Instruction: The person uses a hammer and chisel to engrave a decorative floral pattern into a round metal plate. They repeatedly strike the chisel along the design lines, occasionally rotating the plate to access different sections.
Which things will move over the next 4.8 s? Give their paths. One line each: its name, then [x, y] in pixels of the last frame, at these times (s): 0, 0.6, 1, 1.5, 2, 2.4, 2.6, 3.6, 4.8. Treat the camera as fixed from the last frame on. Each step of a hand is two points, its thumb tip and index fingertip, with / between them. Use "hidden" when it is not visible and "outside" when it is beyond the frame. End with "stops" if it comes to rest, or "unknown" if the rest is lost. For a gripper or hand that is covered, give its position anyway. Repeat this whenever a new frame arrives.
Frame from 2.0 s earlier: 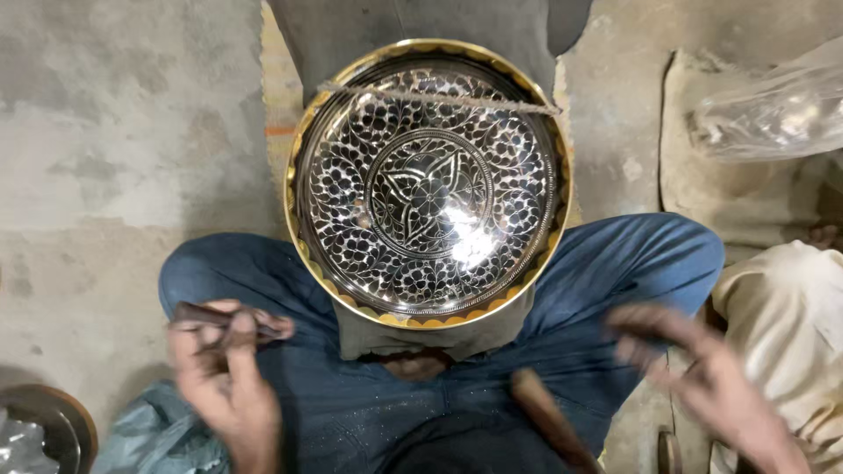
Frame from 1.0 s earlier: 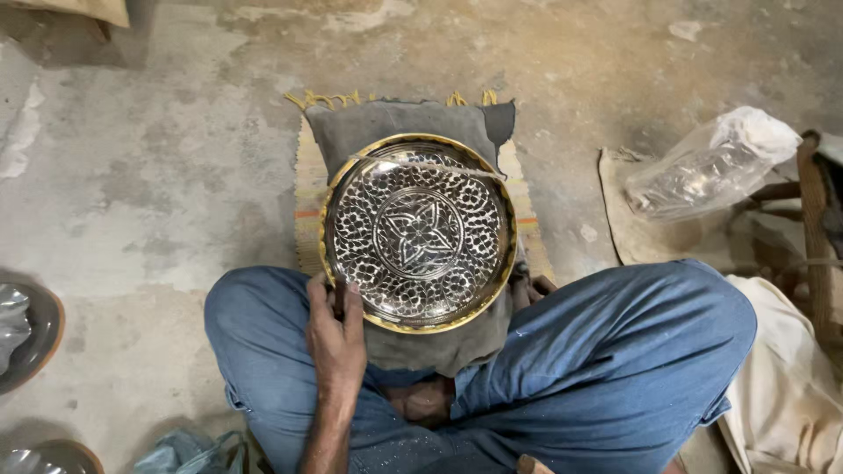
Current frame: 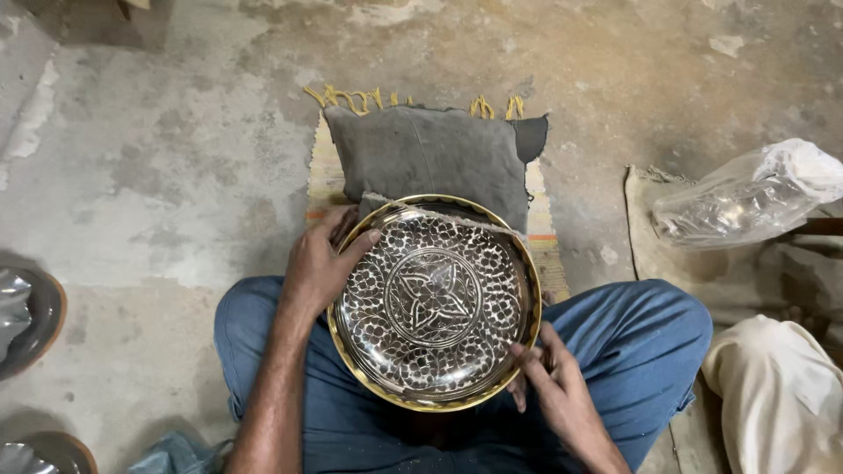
engraved round metal plate with gold rim: [435, 302] [424, 237] stops
small dark metal chisel: hidden hidden hidden [444, 286] [462, 294] [473, 284] [474, 285] [479, 272] [481, 275]
wooden striking block (hammer): hidden hidden hidden outside [646, 350] [524, 230] [520, 237] [527, 230] [541, 211]
left hand: [375, 234]/[360, 220] [331, 249]/[318, 247] [315, 325]/[310, 304] [458, 298]/[443, 276] [473, 308]/[465, 292] [486, 301]/[475, 286] [486, 299]/[476, 281] [492, 286]/[481, 276] [492, 290]/[482, 279]
right hand: [519, 347]/[512, 338] [524, 211]/[521, 205] [546, 250]/[554, 224] [663, 469]/[686, 455] [654, 427]/[673, 377] [588, 292]/[591, 249] [583, 286]/[578, 257] [601, 253]/[582, 222] [592, 258]/[586, 226]

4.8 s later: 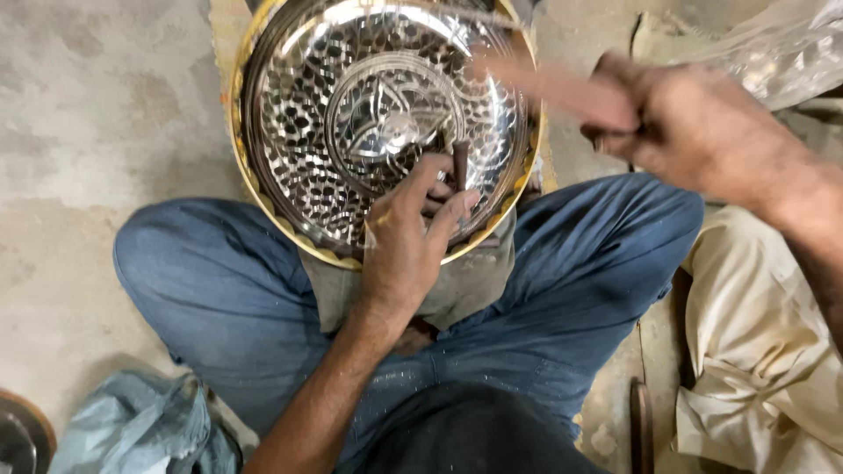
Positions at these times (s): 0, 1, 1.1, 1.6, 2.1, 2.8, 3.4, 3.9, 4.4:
small dark metal chisel: [461, 174] [464, 187] [463, 188] [466, 190] [462, 192] [465, 194] [465, 198] stops
wooden striking block (hammer): [556, 90] [568, 72] [547, 145] [557, 126] [562, 119] [568, 131] [563, 122] [548, 170] [543, 175]
left hand: [475, 192]/[462, 179] [472, 207]/[461, 189] [474, 207]/[462, 191] [471, 209]/[463, 190] [473, 212]/[458, 193] [474, 214]/[464, 192] [471, 219]/[461, 203] [471, 220]/[459, 205] [470, 224]/[456, 209]
right hand: [596, 146]/[592, 103] [603, 148]/[601, 113] [622, 173]/[614, 149] [612, 162]/[603, 141] [602, 184]/[594, 125] [596, 195]/[599, 167] [577, 197]/[573, 138] [613, 218]/[622, 211] [605, 217]/[600, 188]

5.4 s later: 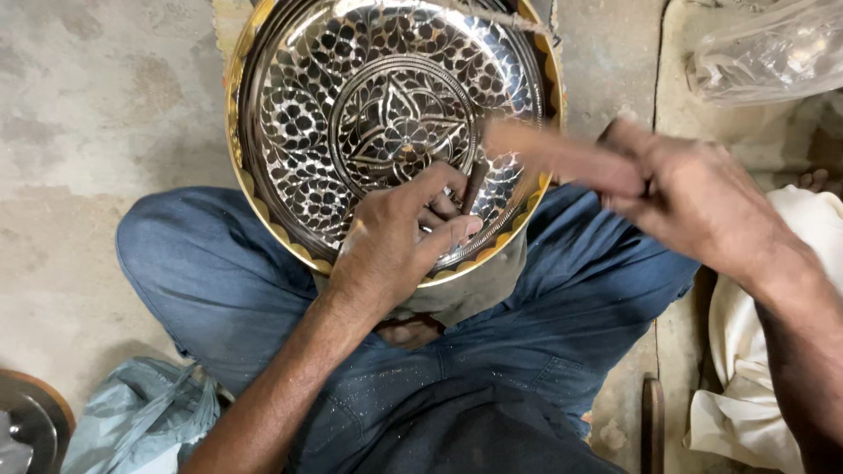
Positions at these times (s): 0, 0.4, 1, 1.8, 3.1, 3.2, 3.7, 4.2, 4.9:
engraved round metal plate with gold rim: [395, 124] [395, 124] [395, 124] [395, 124] [395, 124] [395, 124] [395, 124] [395, 124] [395, 152]
small dark metal chisel: [470, 196] [468, 199] [469, 199] [466, 205] [459, 212] [460, 210] [459, 213] hidden hidden
wooden striking block (hammer): [566, 157] [562, 166] [581, 118] [562, 172] [554, 186] [574, 165] [576, 131] [600, 210] [529, 373]
left hand: [476, 222]/[467, 198] [478, 224]/[469, 204] [475, 226]/[465, 204] [471, 232]/[465, 209] [462, 238]/[455, 212] [458, 239]/[455, 212] [459, 240]/[454, 217] [408, 236]/[393, 188] [277, 177]/[290, 197]
right hand: [612, 196]/[608, 164] [618, 198]/[612, 173] [601, 191]/[618, 107] [628, 208]/[619, 177] [623, 232]/[621, 192] [599, 218]/[604, 178] [597, 213]/[597, 152] [604, 272]/[611, 212] [495, 257]/[489, 206]

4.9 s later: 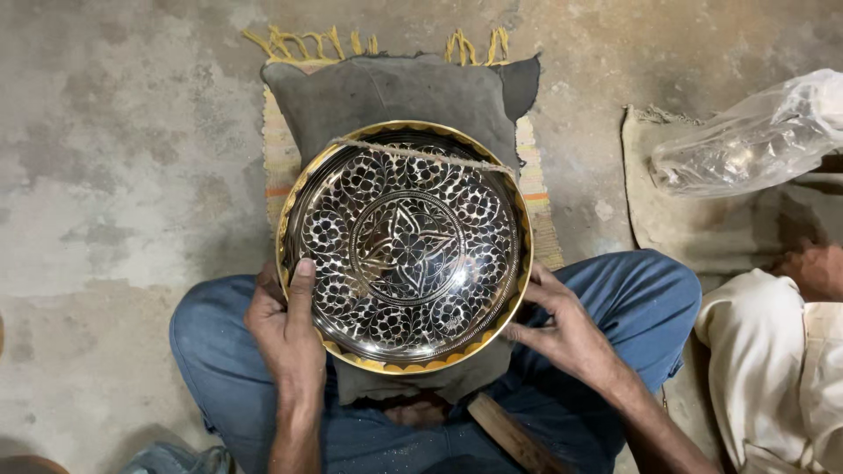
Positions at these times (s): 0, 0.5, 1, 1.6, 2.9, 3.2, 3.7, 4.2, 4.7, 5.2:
engraved round metal plate with gold rim: [404, 248] [404, 222] [398, 225] [403, 228] [415, 223] [422, 223] [419, 209] stops
small dark metal chisel: hidden hidden hidden hidden hidden [256, 306] [314, 311] [399, 279] [451, 277] [465, 280]
wooden striking block (hammer): [514, 437] [514, 437] [514, 437] [514, 437] [514, 437] [514, 437] [513, 431] [541, 444] [563, 357] [531, 286]
grey cloth cushion: [399, 92] [399, 92] [402, 81] [407, 72] [444, 364] stops
left hand: [305, 268]/[314, 284] [305, 245]/[313, 256] [302, 248]/[306, 246] [316, 268]/[317, 279] [316, 276]/[291, 260] [277, 279]/[258, 273] [313, 310]/[295, 287] [416, 298]/[400, 267] [462, 300]/[454, 268] [470, 303]/[464, 267]
right hand: [498, 337]/[489, 289] [539, 302]/[534, 285] [493, 232]/[495, 227] [449, 72]/[430, 52] [479, 132]/[456, 115] [540, 149]/[513, 132] [519, 408]/[525, 359] outside/[540, 429] [550, 407]/[568, 368] [578, 328]/[575, 275]

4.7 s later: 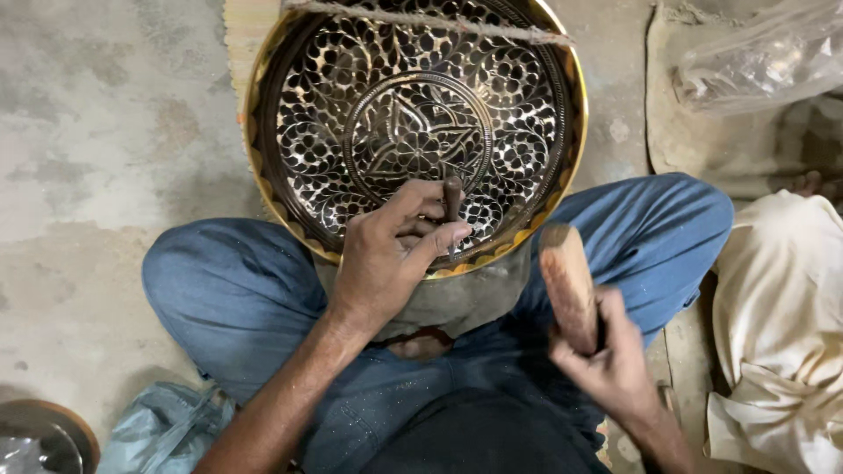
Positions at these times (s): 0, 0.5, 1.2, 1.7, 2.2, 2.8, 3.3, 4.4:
small dark metal chisel: [452, 208] [467, 212] stops
wooden striking block (hammer): [570, 290] [547, 215] [541, 194] [553, 191] [578, 169] [550, 201] [557, 204] [559, 207]
left hand: [464, 233]/[456, 198] [473, 236]/[467, 197] [473, 230]/[471, 197] [474, 230]/[469, 196] [473, 232]/[470, 198] stops
right hand: [551, 337]/[571, 299] [587, 259]/[589, 203] [606, 238]/[605, 189] [627, 221]/[635, 187] [628, 213]/[643, 184] [619, 229]/[626, 203] [621, 244]/[631, 199] [615, 251]/[643, 210]

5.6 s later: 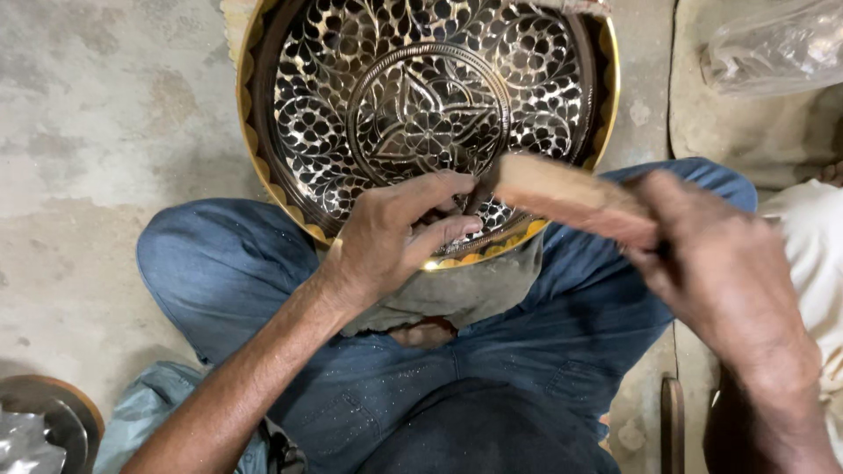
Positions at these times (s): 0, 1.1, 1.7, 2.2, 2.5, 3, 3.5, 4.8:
small dark metal chisel: [474, 201] [470, 204] [468, 205] [466, 204] [468, 202] [464, 207] [460, 208] [456, 209]
wooden striking block (hammer): [577, 200] [562, 198] [555, 201] [560, 204] [597, 164] [553, 204] [557, 212] [545, 210]
left hand: [475, 231]/[474, 194] [468, 232]/[470, 200] [467, 232]/[467, 199] [462, 235]/[469, 199] [458, 236]/[460, 199] [459, 238]/[462, 203] [459, 237]/[463, 204] [452, 237]/[456, 201]
right hand: [628, 238]/[641, 218] [616, 240]/[636, 216] [605, 244]/[622, 206] [608, 247]/[628, 220] [604, 242]/[621, 220] [604, 242]/[617, 217] [611, 247]/[626, 229] [604, 250]/[620, 233]

